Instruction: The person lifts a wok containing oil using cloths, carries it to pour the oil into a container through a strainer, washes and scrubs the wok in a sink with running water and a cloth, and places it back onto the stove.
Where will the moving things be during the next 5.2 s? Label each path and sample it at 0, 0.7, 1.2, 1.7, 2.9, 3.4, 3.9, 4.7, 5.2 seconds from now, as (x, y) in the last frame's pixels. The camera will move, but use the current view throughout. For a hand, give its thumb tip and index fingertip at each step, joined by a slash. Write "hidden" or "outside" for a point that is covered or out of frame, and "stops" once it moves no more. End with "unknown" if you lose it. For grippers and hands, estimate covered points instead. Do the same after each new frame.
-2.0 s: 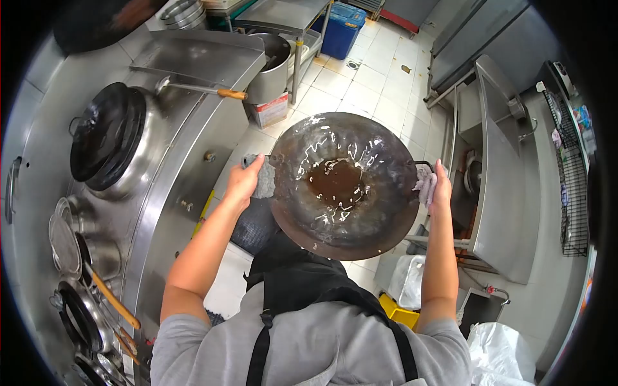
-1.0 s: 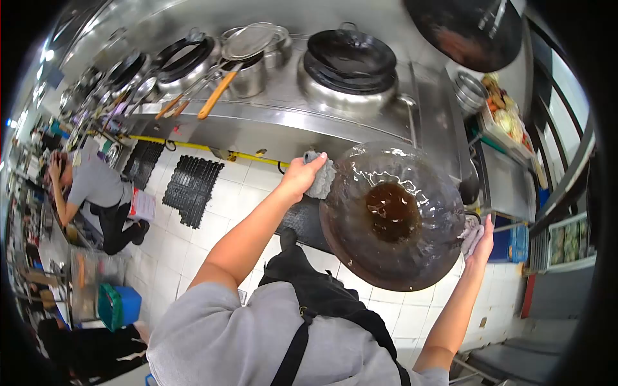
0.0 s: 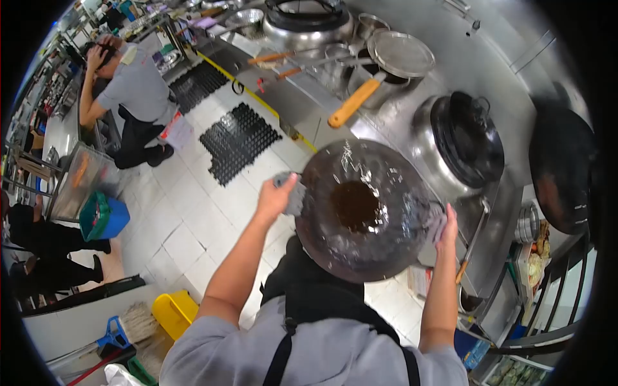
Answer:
two-handled steel wok: (361, 209) (366, 215) (429, 189) (388, 91) (315, 0) outside outside (382, 0) outside
gray cloth: (293, 195) (282, 215) (341, 165) (300, 37) outside outside outside outside outside
pale lilac cloth: (437, 223) (433, 204) (510, 195) (503, 130) outside outside (427, 4) (434, 5) (432, 9)
left hand: (294, 173)/(295, 179) (281, 190)/(284, 197) (344, 130)/(349, 141) (302, 9)/(310, 26) outside outside outside outside outside
right hand: (450, 202)/(442, 202) (445, 180)/(435, 189) (521, 168)/(513, 172) (513, 102)/(504, 107) outside outside outside outside outside/(435, 1)

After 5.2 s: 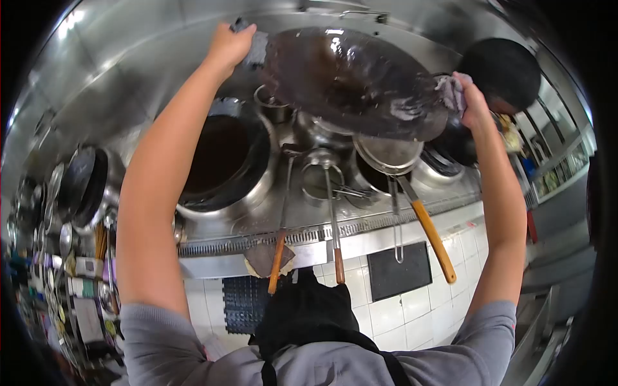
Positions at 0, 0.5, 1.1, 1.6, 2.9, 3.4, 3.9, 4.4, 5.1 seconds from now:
two-handled steel wok: (351, 84) (485, 231) (506, 288) (497, 270) (540, 298) (548, 307) (555, 317) (548, 323) (527, 332)
gray cloth: (255, 46) (434, 149) (482, 241) (473, 229) (542, 264) (556, 284) (566, 304) (552, 322) (530, 319)
pale lilac cloth: (452, 95) (536, 260) (530, 309) (516, 284) (536, 326) (533, 338) (529, 352) (521, 353) (521, 351)
left hand: (256, 25)/(244, 32) (454, 128)/(436, 114) (493, 241)/(487, 225) (482, 222)/(478, 223) (547, 262)/(545, 263) (559, 286)/(558, 286) (567, 308)/(566, 308) (552, 323)/(552, 322) (531, 322)/(529, 320)
right hand: (453, 72)/(446, 76) (547, 242)/(539, 241) (537, 300)/(535, 297) (524, 279)/(521, 277) (540, 325)/(539, 324) (538, 338)/(538, 335) (533, 352)/(530, 355) (527, 347)/(525, 354) (538, 349)/(535, 355)

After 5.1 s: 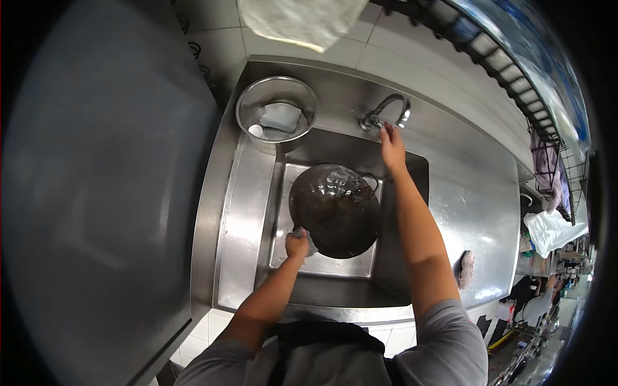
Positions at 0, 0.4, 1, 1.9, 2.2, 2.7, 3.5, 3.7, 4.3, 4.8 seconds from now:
two-handled steel wok: (334, 210) (342, 210) (341, 213) (350, 212) (351, 213) (347, 214) (341, 209) stops
gray cloth: (305, 240) (313, 240) (315, 238) (322, 233) (322, 236) (322, 236) (326, 231) stops
green scouring sponge: (280, 118) (280, 118) (280, 118) (358, 163) (362, 175) (352, 171) (336, 200) (338, 231) (347, 228) (356, 201)
left hand: (304, 225)/(298, 232) (310, 225)/(306, 230) (313, 224)/(307, 229) (322, 219)/(312, 222) (323, 219)/(314, 224) (321, 221)/(311, 226) (323, 215)/(317, 226) stops
right hand: (379, 130)/(389, 121) (362, 139)/(360, 139) (333, 133)/(330, 133) (362, 151)/(354, 149) (364, 154)/(359, 157) (359, 155)/(352, 159) (340, 207)/(342, 199) (345, 232)/(339, 223) (349, 225)/(348, 217) (349, 214)/(351, 204)

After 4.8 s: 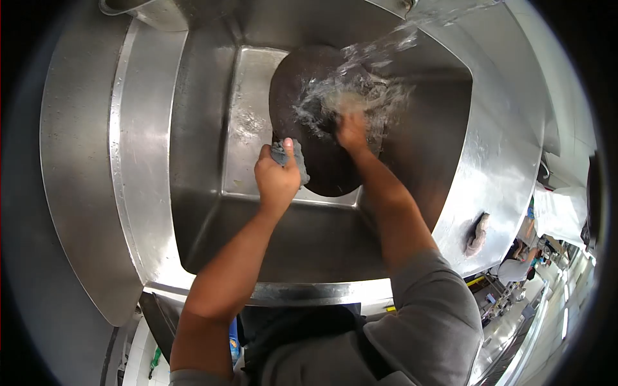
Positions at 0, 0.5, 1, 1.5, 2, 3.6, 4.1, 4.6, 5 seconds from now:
two-handled steel wok: (323, 121) (327, 125) (324, 120) (325, 115) (327, 112) (314, 114) (316, 114) (325, 134) (261, 169)
gray cloth: (294, 160) (293, 160) (294, 161) (293, 160) (287, 157) (278, 152) (284, 152) (284, 150) (237, 196)
green scouring sponge: (348, 104) (369, 138) (360, 131) (311, 149) (256, 91) (355, 92) (356, 102) (353, 167) (372, 160)
left hand: (292, 137)/(280, 150) (287, 137)/(272, 146) (289, 136)/(278, 148) (289, 140)/(278, 152) (285, 139)/(275, 148) (267, 128)/(260, 139) (273, 128)/(264, 139) (284, 121)/(269, 135) (249, 171)/(218, 181)
right hand: (334, 121)/(338, 107) (356, 151)/(360, 136) (347, 141)/(350, 129) (315, 154)/(316, 138) (269, 94)/(276, 70) (345, 97)/(358, 88) (340, 106)/(352, 91) (350, 164)/(348, 150) (370, 123)/(363, 128)

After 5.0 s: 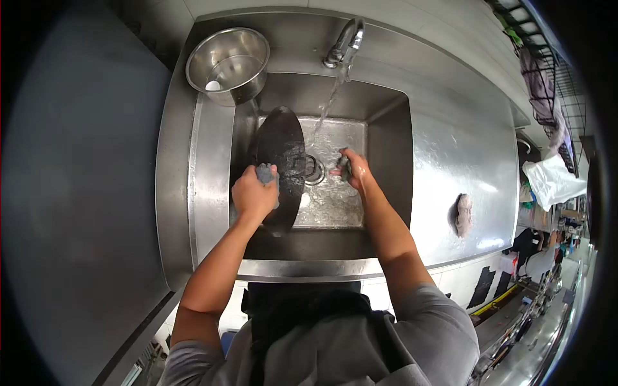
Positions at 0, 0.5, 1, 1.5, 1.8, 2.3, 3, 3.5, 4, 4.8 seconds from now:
two-handled steel wok: (280, 166) (257, 195) (246, 200) (260, 198) (259, 197) (260, 189) (281, 207) (406, 300) outside outside
gray cloth: (269, 180) (240, 208) (242, 206) (245, 205) (242, 207) (239, 205) (243, 207) (240, 240) (447, 348) (454, 367)
green scouring sponge: (344, 166) (317, 99) (222, 68) (222, 68) (222, 68) (222, 68) (222, 68) hidden hidden hidden
left hand: (275, 165)/(259, 176) (241, 188)/(230, 201) (244, 190)/(233, 199) (248, 187)/(237, 195) (244, 188)/(234, 196) (242, 186)/(232, 195) (248, 183)/(232, 188) (249, 210)/(252, 205) (453, 351)/(456, 343) (454, 370)/(453, 369)
right hand: (341, 147)/(339, 152) (314, 81)/(311, 88) (290, 30)/(280, 43) (326, 72)/(326, 86) (320, 71)/(319, 83) (345, 72)/(341, 74) (333, 167)/(346, 163) (463, 221)/(450, 224) outside outside

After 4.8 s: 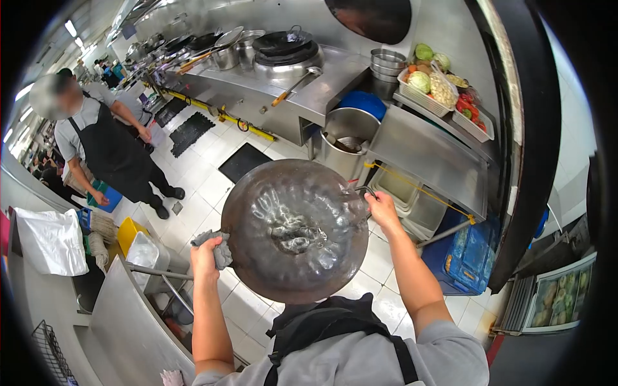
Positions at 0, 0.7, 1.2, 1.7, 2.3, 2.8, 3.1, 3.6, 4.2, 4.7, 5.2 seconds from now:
two-handled steel wok: (295, 231) (279, 162) (261, 134) (253, 105) (239, 93) (223, 71) (226, 66) stops
gray cloth: (216, 248) (220, 184) (224, 169) (217, 118) (204, 98) (201, 78) (209, 70) (210, 66) (238, 53) (259, 59) (268, 52)
left hand: (219, 236)/(220, 234) (224, 179)/(222, 176) (222, 162)/(223, 163) (216, 114)/(216, 113) (204, 95)/(204, 95) (200, 75)/(201, 75) (209, 66)/(210, 67) (207, 63)/(214, 64) (231, 49)/(237, 51) (246, 42)/(247, 42) (238, 51)/(240, 53)
right hand: (366, 191)/(367, 197) (323, 112)/(324, 117) (274, 79)/(278, 82) (272, 63)/(275, 67) (258, 58)/(260, 59) (238, 61)/(242, 59) (244, 74)/(245, 74) (223, 67)/(225, 68) (257, 47)/(252, 49) (271, 56)/(261, 56) (278, 49)/(270, 48)

